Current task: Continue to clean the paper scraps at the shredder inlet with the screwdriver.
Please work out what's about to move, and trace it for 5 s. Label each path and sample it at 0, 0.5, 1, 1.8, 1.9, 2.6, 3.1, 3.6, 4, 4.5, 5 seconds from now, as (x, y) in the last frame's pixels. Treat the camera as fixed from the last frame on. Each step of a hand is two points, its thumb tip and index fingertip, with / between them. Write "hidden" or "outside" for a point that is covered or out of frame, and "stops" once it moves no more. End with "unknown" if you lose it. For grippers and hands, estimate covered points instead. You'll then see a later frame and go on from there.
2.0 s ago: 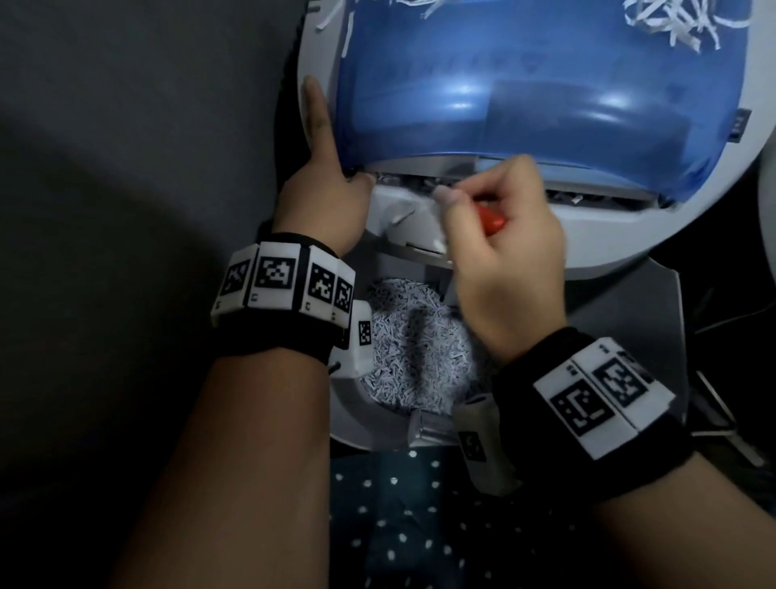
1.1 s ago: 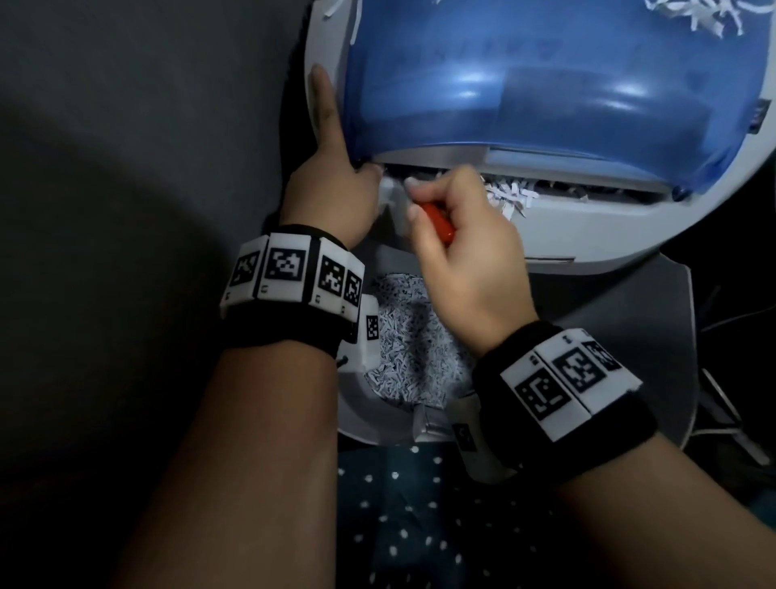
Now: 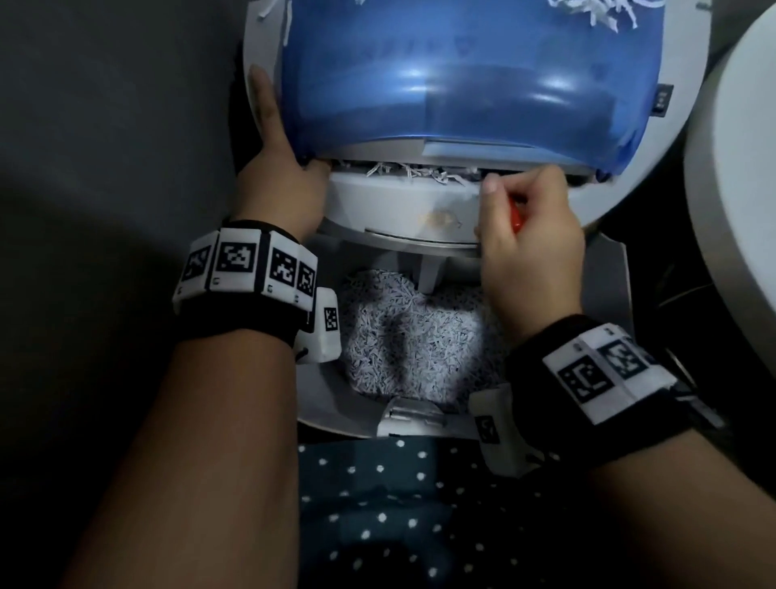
red-handled screwdriver: (513, 213) (480, 204) (495, 200) (447, 203) (425, 221) (509, 201) (539, 202) (553, 202) (534, 211) (512, 215) (458, 206)
right hand: (493, 174)/(498, 186) (451, 176)/(459, 183) (459, 164)/(465, 184) (419, 180)/(422, 186) (396, 195)/(400, 201) (500, 174)/(506, 177) (523, 180)/(531, 174) (542, 174)/(554, 175) (514, 169)/(521, 176) (472, 183)/(480, 192) (429, 178)/(439, 185)

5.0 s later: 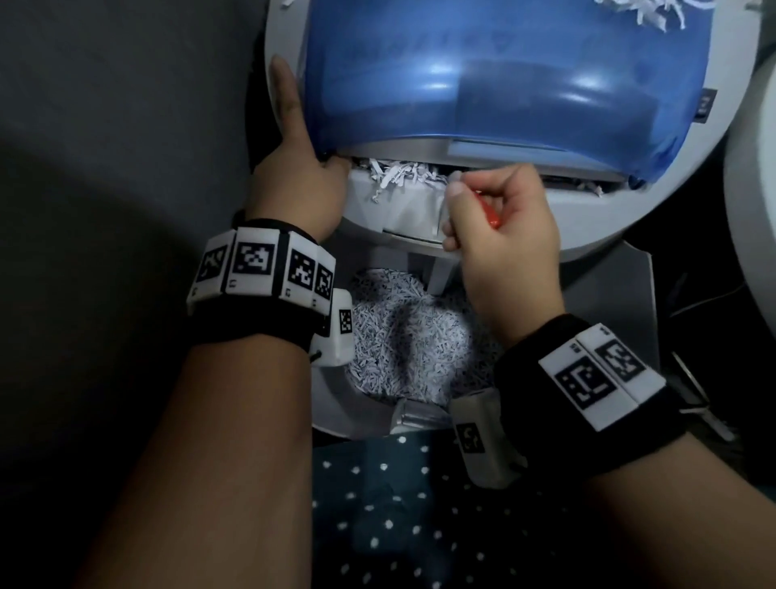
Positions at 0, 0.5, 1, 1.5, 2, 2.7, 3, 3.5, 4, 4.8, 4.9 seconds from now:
red-handled screwdriver: (485, 210) (537, 198) (494, 208) (498, 165) (461, 191) (468, 190) (436, 198) (472, 185) (478, 192) (527, 193) (542, 178)
right hand: (455, 179)/(466, 187) (487, 171)/(494, 183) (448, 188)/(453, 195) (470, 162)/(475, 174) (434, 173)/(422, 181) (441, 173)/(430, 182) (411, 184)/(398, 187) (444, 170)/(432, 175) (449, 174)/(435, 171) (490, 175)/(477, 184) (502, 156)/(491, 161)

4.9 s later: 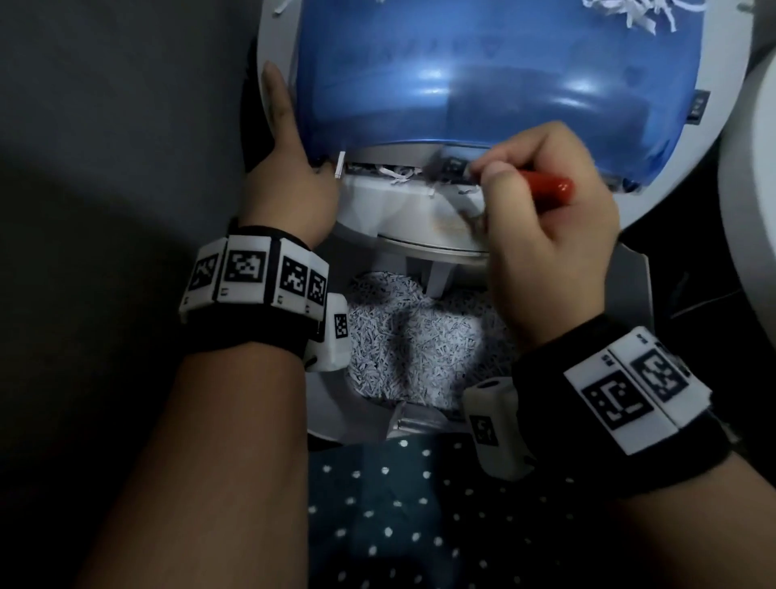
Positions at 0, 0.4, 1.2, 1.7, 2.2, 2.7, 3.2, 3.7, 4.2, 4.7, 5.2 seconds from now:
red-handled screwdriver: (531, 183) (456, 191) (554, 209) (614, 204) (672, 195) (624, 228) (550, 229) (518, 223) (527, 234) (491, 203) (517, 211)
right hand: (492, 162)/(480, 167) (423, 176)/(406, 176) (521, 187)/(500, 205) (570, 181)/(542, 193) (650, 175)/(613, 194) (613, 195)/(580, 210) (524, 215)/(511, 210) (497, 202)/(491, 204) (500, 218)/(484, 225) (464, 186)/(472, 178) (474, 187)/(486, 183)

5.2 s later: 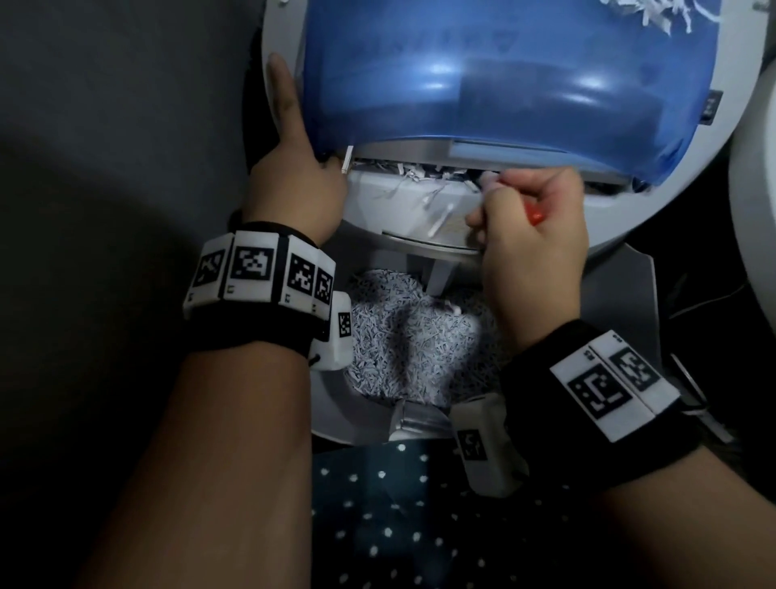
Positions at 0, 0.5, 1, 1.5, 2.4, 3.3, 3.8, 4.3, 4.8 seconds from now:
red-handled screwdriver: (527, 209) (550, 199) (504, 212) (462, 182) (483, 206) (431, 202) (442, 200) (483, 183) (435, 202)
right hand: (485, 184)/(497, 180) (497, 172)/(505, 180) (463, 191)/(471, 196) (429, 170)/(442, 175) (435, 174)/(414, 181) (397, 167)/(381, 173) (396, 165)/(373, 172) (445, 144)/(419, 171) (399, 162)/(381, 183)

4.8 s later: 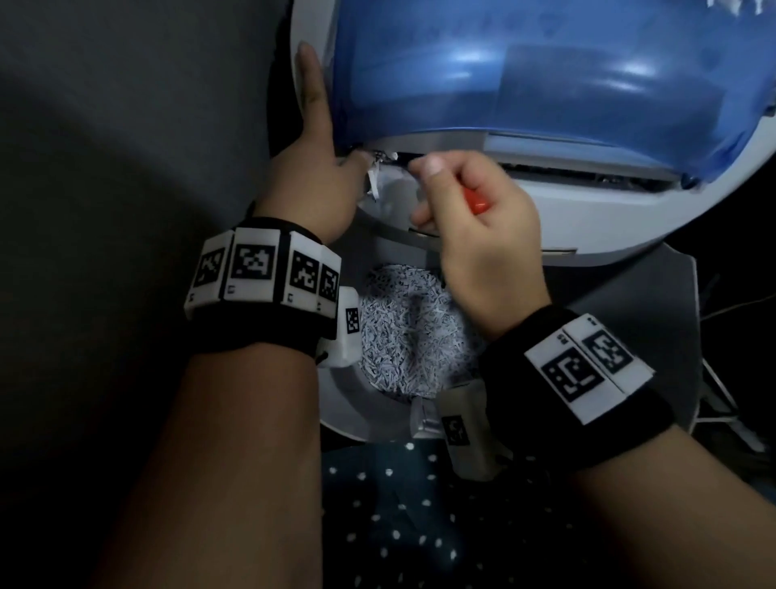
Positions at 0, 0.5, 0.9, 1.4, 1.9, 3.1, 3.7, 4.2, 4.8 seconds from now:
red-handled screwdriver: (470, 198) (511, 192) (523, 180) (433, 201) (483, 188) (466, 194) (539, 189) (464, 190) (518, 190)
right hand: (434, 156)/(414, 178) (478, 141)/(460, 204) (489, 135)/(474, 191) (403, 175)/(387, 168) (451, 169)/(427, 163) (440, 173)/(412, 165) (509, 167)/(488, 188) (437, 168)/(443, 163) (479, 162)/(479, 167)

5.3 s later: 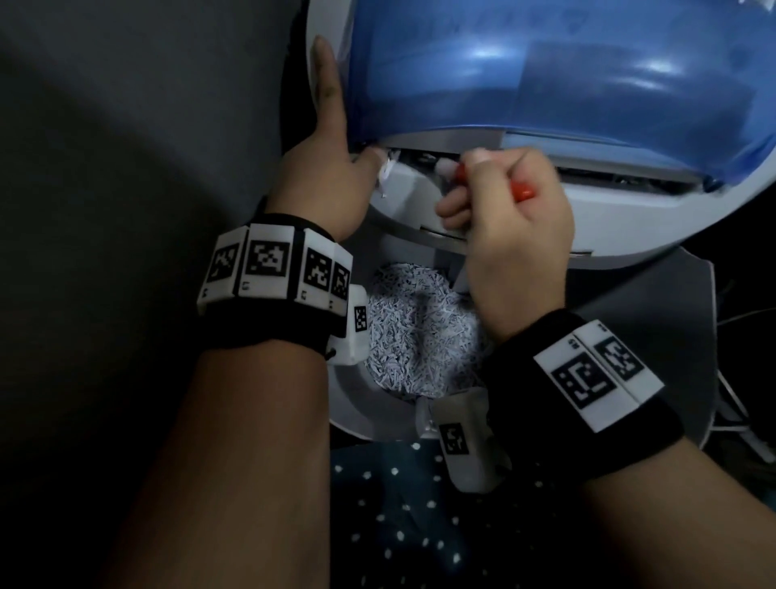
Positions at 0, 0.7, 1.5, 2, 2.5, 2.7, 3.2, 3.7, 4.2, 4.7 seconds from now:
red-handled screwdriver: (467, 175) (491, 191) (519, 180) (569, 161) (609, 171) (493, 207) (504, 179) (555, 154) (531, 177) (497, 192)
right hand: (478, 156)/(470, 174) (460, 158)/(447, 165) (493, 133)/(465, 164) (527, 122)/(497, 153) (588, 124)/(538, 172) (469, 175)/(446, 175) (512, 146)/(476, 165) (517, 126)/(502, 163) (492, 144)/(463, 156) (467, 163)/(462, 174)

